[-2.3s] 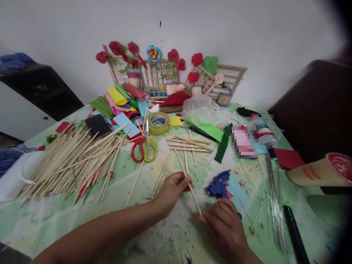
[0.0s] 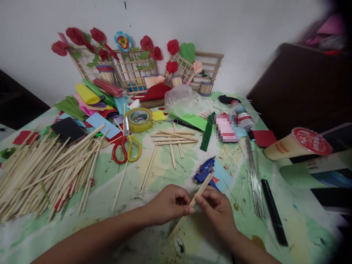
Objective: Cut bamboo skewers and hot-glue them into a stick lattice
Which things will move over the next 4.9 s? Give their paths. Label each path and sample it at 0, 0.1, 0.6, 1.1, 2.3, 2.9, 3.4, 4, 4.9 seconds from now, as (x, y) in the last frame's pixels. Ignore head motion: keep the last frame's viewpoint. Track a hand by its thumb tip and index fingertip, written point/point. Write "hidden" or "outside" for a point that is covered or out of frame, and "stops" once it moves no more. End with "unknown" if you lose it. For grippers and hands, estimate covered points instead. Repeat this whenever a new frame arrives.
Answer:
glued pair of bamboo sticks: (191, 205) (193, 206) (167, 162) (166, 165) (165, 181) stops
pair of bamboo sticks: (149, 169) (149, 169) (149, 169) hidden hidden hidden (169, 181) (170, 184) (187, 216)
left hand: (196, 213)/(189, 213) (196, 212)/(190, 213) (171, 159)/(168, 164) (172, 161)/(167, 167) (145, 170)/(145, 170) (159, 171)/(161, 170) (176, 186)/(176, 185) (178, 192)/(178, 189) (188, 223)/(188, 228)
right hand: (198, 196)/(195, 202) (199, 196)/(197, 201) (194, 196)/(189, 200) (191, 199)/(186, 204) (188, 205)/(186, 209) (187, 206)/(186, 211) (192, 210)/(186, 210) (193, 211)/(187, 214) (205, 210)/(211, 222)

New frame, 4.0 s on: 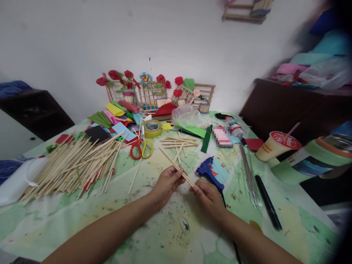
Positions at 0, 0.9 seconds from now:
pair of bamboo sticks: (177, 168) (190, 188)
left hand: (184, 170)/(183, 172) (191, 191)/(192, 200)
right hand: (195, 186)/(191, 194) (204, 181)/(209, 194)

